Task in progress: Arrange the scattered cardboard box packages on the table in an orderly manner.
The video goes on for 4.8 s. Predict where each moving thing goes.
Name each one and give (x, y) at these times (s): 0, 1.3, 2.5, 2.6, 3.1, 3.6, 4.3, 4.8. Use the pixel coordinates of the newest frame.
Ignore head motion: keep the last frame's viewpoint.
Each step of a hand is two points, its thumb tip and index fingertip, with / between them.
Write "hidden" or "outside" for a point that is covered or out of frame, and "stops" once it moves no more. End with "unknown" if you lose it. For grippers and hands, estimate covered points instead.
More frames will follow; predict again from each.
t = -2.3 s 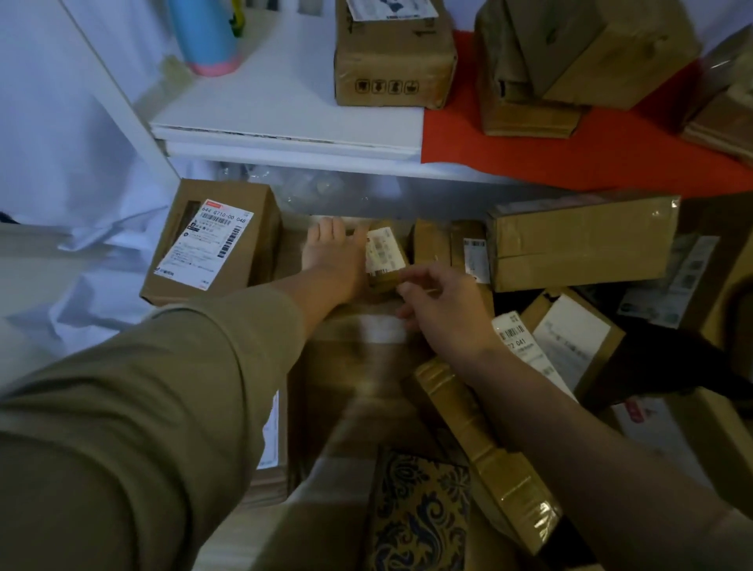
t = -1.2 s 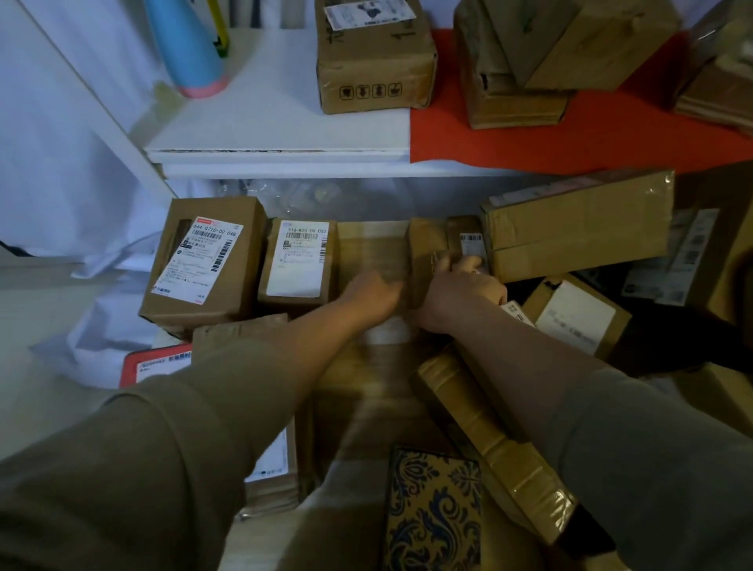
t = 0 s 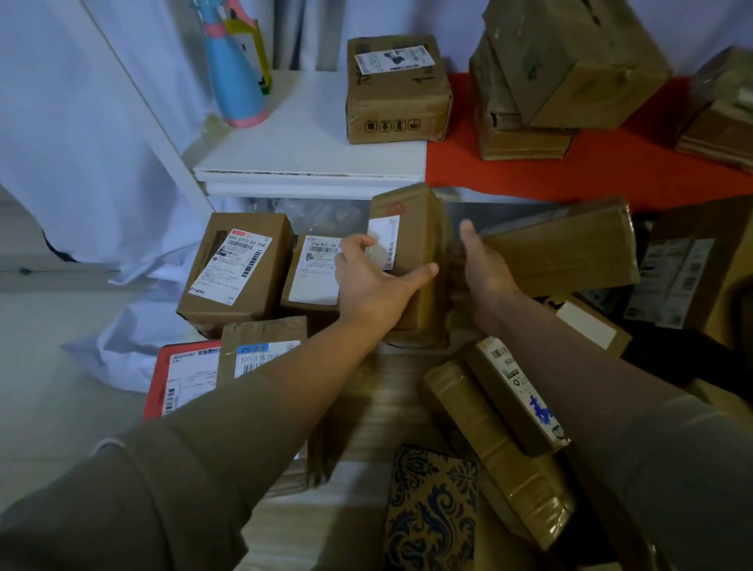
taped brown box with narrow label: (408, 259) (393, 281) (385, 281) stops
box with blue floral patterned side: (432, 510) (432, 510) (432, 510) (432, 510) (411, 565) (398, 536) outside outside
small box with blue handwriting on label: (518, 394) (518, 394) (518, 394) (522, 382) (508, 376) (486, 387) (386, 454) (358, 481)
left hand: (434, 264)/(374, 237) (330, 282)/(332, 273) (451, 356)/(427, 334) (459, 372)/(426, 347) (508, 535)/(411, 414) (401, 533)/(357, 438) outside outside
right hand: (459, 224)/(439, 244) (419, 290)/(420, 289) (485, 349)/(527, 306) (481, 382)/(537, 316) (484, 411)/(527, 327) (459, 418)/(510, 337) (349, 481)/(409, 398) (308, 504)/(380, 439)

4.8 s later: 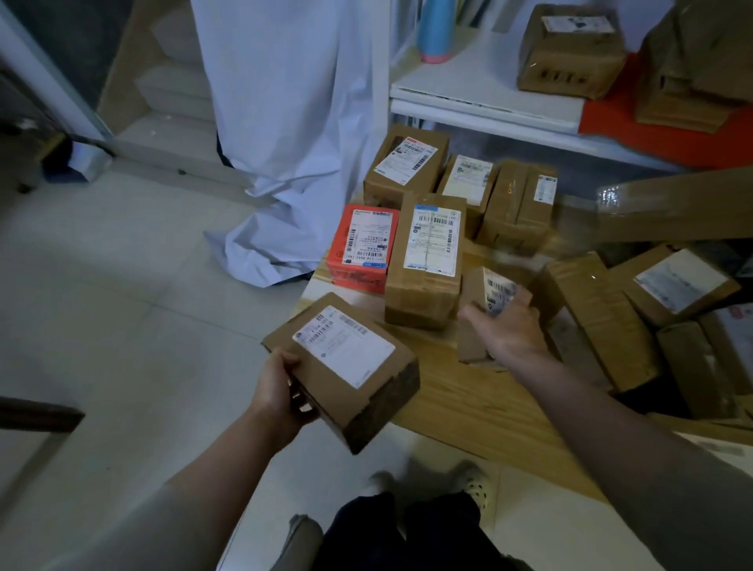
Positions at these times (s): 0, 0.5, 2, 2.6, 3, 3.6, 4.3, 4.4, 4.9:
box with blue floral patterned side: (344, 367) (340, 336) (341, 321) stops
small box with blue handwriting on label: (489, 308) (499, 326) (492, 281) stops
long taped box with yellow-cornered label: (597, 323) (597, 323) (573, 313) (499, 384) (454, 385) (438, 372) (430, 346) stops
long box with white O logo: (675, 207) (675, 207) (675, 207) (675, 207) (675, 207) (675, 207) (675, 207) (675, 207) (692, 199)
left hand: (299, 361)/(312, 360) (334, 353)/(329, 357) (512, 331)/(497, 312) (511, 363)/(496, 372) (457, 371)/(452, 370) (468, 356)/(462, 326) (584, 349)/(565, 320) (620, 319)/(591, 298) (659, 186)/(602, 204)
right hand: (459, 304)/(510, 289) (471, 321)/(520, 302) (567, 304)/(619, 274) (527, 379)/(515, 371) (484, 372)/(476, 369) (480, 371)/(484, 348) (676, 269)/(672, 259) (718, 247)/(721, 242) outside

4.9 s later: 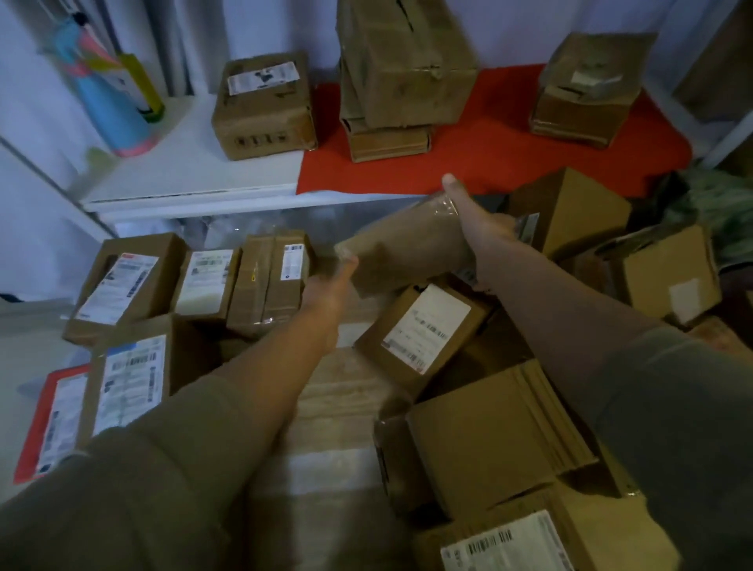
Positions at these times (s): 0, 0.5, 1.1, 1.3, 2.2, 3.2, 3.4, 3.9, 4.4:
long box with white O logo: (404, 245) (412, 243) (350, 232) (343, 252) (330, 268) (330, 275) stops
medium brown box with large white label: (422, 333) (422, 333) (422, 333) (422, 333) (422, 333) (412, 335) (412, 316) (334, 366) (319, 408)
left hand: (355, 252)/(332, 273) (339, 220)/(340, 249) (338, 224)/(342, 246) (314, 225)/(333, 243) (306, 251)/(308, 254) (379, 334)/(380, 350) (371, 320)/(375, 345) (278, 351)/(288, 422) (259, 437)/(240, 465)
right hand: (448, 171)/(500, 221) (440, 200)/(460, 226) (373, 256)/(395, 261) (383, 227)/(375, 261) (330, 250)/(337, 268) (419, 295)/(450, 276) (424, 265)/(447, 242) (318, 281)/(336, 258) (315, 391)/(317, 348)

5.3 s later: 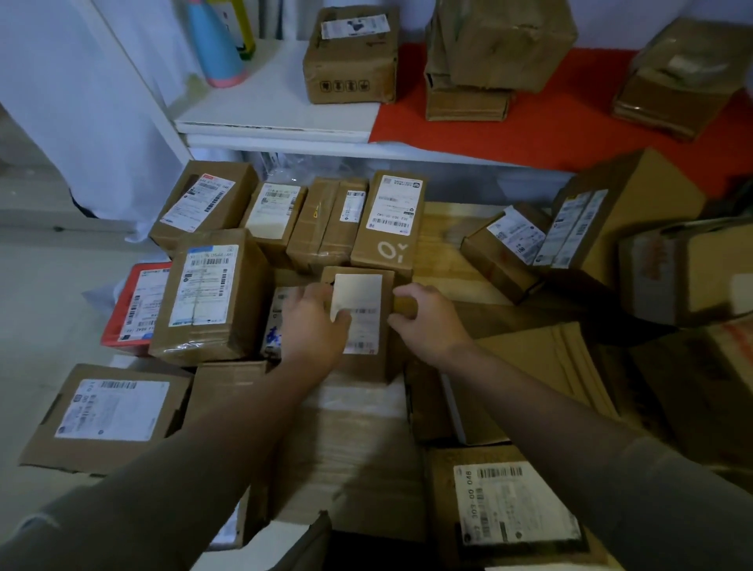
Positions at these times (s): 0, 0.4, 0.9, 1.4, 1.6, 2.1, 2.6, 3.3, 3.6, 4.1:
medium brown box with large white label: (356, 320) (353, 337) stops
brown box with red-and-white tape: (524, 383) (511, 378) (525, 371) (482, 327) (434, 356) (332, 426) (321, 416) (337, 467) (321, 482) (301, 443)
left hand: (344, 312)/(334, 291) (482, 364)/(447, 353) (499, 356)/(473, 346) (453, 299)/(438, 266) (444, 376)/(390, 269) (267, 368)/(286, 354) (293, 528)/(233, 384) outside/(293, 420) (365, 570)/(282, 428) (341, 510)/(283, 424)
right hand: (392, 312)/(392, 286) (527, 328)/(544, 291) (557, 330)/(585, 328) (548, 283)/(547, 291) (479, 292)/(474, 306) (357, 495)/(415, 333) (403, 357)/(427, 357) (350, 423)/(382, 416) (318, 420)/(342, 411) (320, 462)/(342, 404)

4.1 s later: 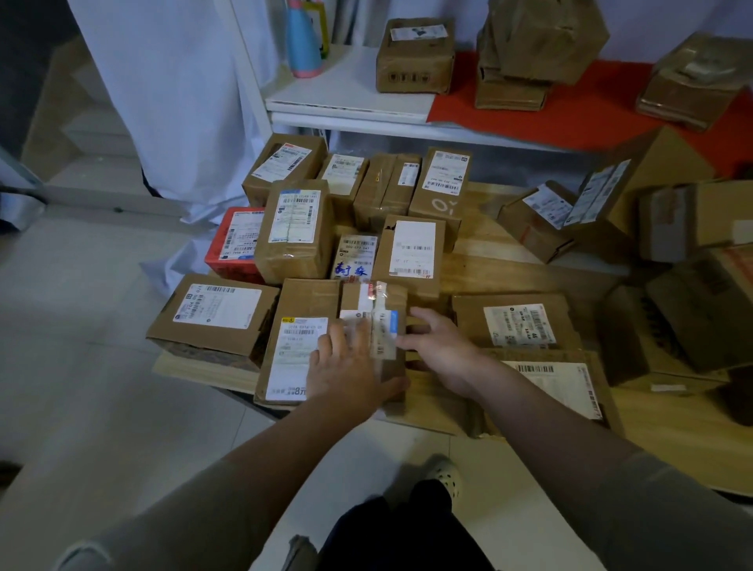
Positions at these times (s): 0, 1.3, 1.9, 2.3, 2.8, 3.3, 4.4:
brown box with red-and-white tape: (373, 332) (342, 333) stops
flat box with black-edged white label: (551, 393) (489, 367) (458, 371) (444, 354) (437, 344) (438, 346) (432, 342)
flat brown box with overlapping labels: (515, 324) (515, 324) (515, 324) (515, 324) (520, 303) (525, 315) (508, 359)
left hand: (408, 374)/(363, 311) (485, 373)/(450, 343) (465, 356)/(458, 331) (495, 395)/(462, 330) (494, 410)/(481, 339) (492, 364)/(483, 338) (698, 297)/(672, 310)
right hand: (394, 336)/(407, 305) (521, 359)/(526, 367) (500, 379)/(500, 409) (486, 378)/(490, 393) (506, 333)/(526, 288) (511, 347)/(538, 289) outside

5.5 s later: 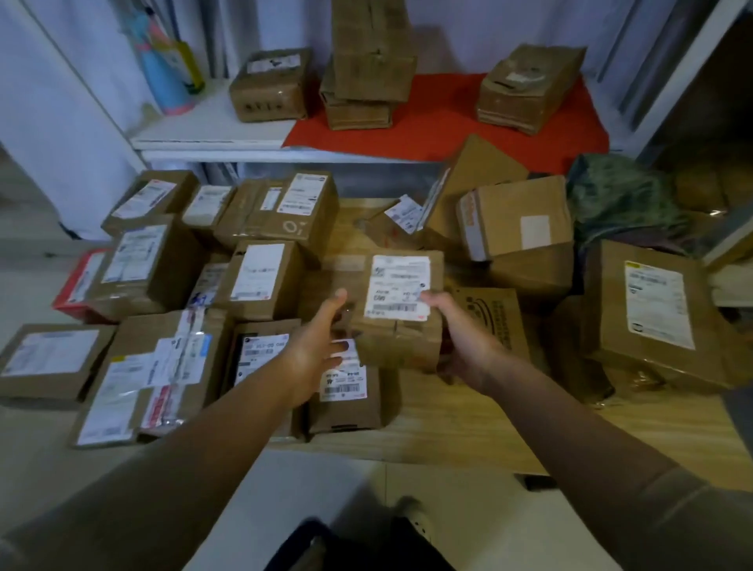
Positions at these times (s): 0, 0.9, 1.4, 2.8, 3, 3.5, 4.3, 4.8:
brown box with red-striped tape: (397, 308) (350, 265) (324, 279) stops
small flat box with barcode label and red marking: (395, 223) (395, 223) (395, 223) (371, 220) (368, 219) (359, 216) stops
brown box with white patch and orange-printed tape: (515, 217) (515, 217) (515, 217) (515, 217) (515, 217) (515, 217) (527, 212) (535, 217)
left hand: (349, 293)/(359, 314) (289, 281)/(287, 270) (294, 277)/(292, 269) (369, 220)/(348, 209) (360, 224)/(349, 217) (357, 227)/(356, 220) (440, 199)/(410, 200) (448, 211)/(423, 181)
right hand: (419, 296)/(409, 311) (354, 259)/(377, 257) (352, 264)/(349, 277) (393, 230)/(406, 234) (389, 228)/(405, 231) (385, 225)/(385, 228) (472, 217)/(490, 185) (480, 213)/(496, 191)

